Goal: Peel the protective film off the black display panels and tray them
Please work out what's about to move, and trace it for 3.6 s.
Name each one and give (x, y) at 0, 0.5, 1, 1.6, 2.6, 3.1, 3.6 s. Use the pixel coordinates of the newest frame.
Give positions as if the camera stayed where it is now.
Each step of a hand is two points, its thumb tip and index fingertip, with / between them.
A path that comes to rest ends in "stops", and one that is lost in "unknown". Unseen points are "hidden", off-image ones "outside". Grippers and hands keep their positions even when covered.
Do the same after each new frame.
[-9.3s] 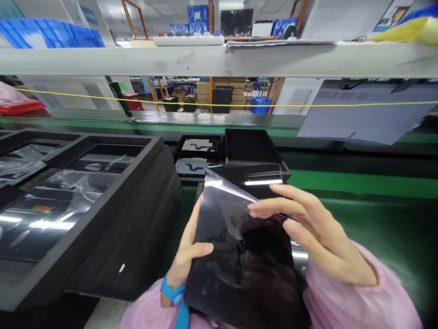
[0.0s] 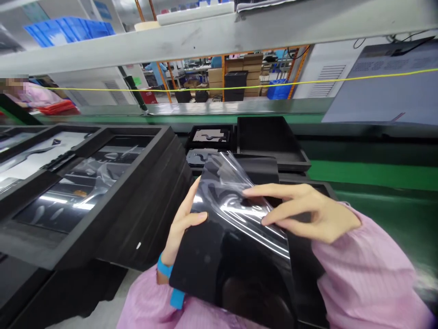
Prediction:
black display panel: (236, 242) (248, 230) (250, 227) (248, 222) (251, 230) (249, 233) (261, 222)
clear protective film: (236, 206) (236, 186) (241, 181) (239, 180) (238, 183) (245, 189) (242, 179)
left hand: (208, 209)/(204, 176) (205, 194)/(203, 172) (210, 194)/(208, 178) (216, 199)/(213, 179) (208, 197)/(212, 185) (219, 206)/(219, 195) unknown
right hand: (280, 220)/(265, 228) (277, 184)/(283, 193) (279, 172)/(288, 188) (275, 171)/(282, 185) (269, 174)/(276, 187) (272, 177)/(281, 191) (275, 171)/(283, 184)

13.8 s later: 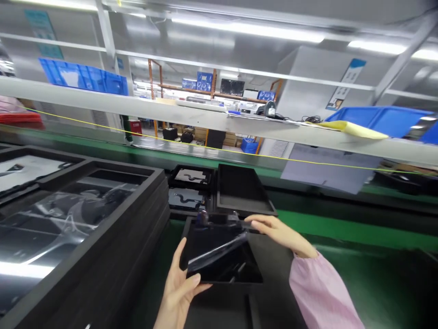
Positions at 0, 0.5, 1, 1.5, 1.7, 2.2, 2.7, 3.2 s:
black display panel: (220, 251) (226, 261) (221, 245) (221, 245) (221, 245) (221, 245) (221, 245) (209, 258)
clear protective film: (219, 242) (224, 257) hidden hidden hidden hidden hidden hidden
yellow sticker sheet: (355, 129) (344, 125) (211, 252) (211, 270) (205, 281) (208, 287) (208, 287) (235, 278)
left hand: (203, 270)/(187, 239) (206, 282)/(204, 284) (205, 263)/(210, 257) (201, 261)/(207, 253) (203, 263)/(207, 253) (198, 263)/(207, 257) (198, 262)/(208, 256) (190, 259)/(191, 246)
right hand: (256, 216)/(251, 217) (348, 132)/(345, 124) (218, 292)/(209, 283) (205, 322)/(197, 319) (214, 268)/(206, 266) (207, 255)/(203, 257) (209, 255)/(206, 261) (234, 236)/(240, 236)

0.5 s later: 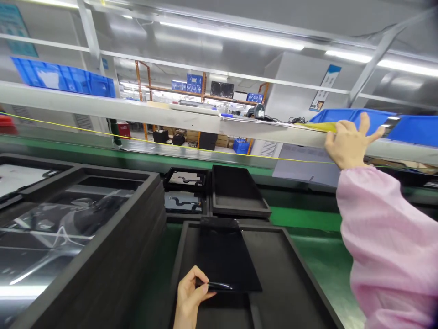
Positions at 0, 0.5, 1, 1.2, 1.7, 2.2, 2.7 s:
black display panel: (226, 259) (220, 244) (220, 244) (220, 244) (220, 244) (220, 244) (209, 258)
yellow sticker sheet: (324, 127) (211, 251) (212, 269) (207, 280) (210, 287) (210, 286) (235, 275)
left hand: (207, 283)/(204, 285) (205, 264)/(209, 258) (200, 262)/(206, 253) (203, 264)/(206, 253) (197, 264)/(206, 258) (198, 263)/(207, 257) (189, 262)/(189, 248)
right hand: (327, 133)/(325, 126) (219, 290)/(210, 283) (209, 320)/(200, 319) (215, 268)/(206, 266) (206, 256)/(202, 258) (208, 255)/(205, 262) (231, 235)/(237, 234)

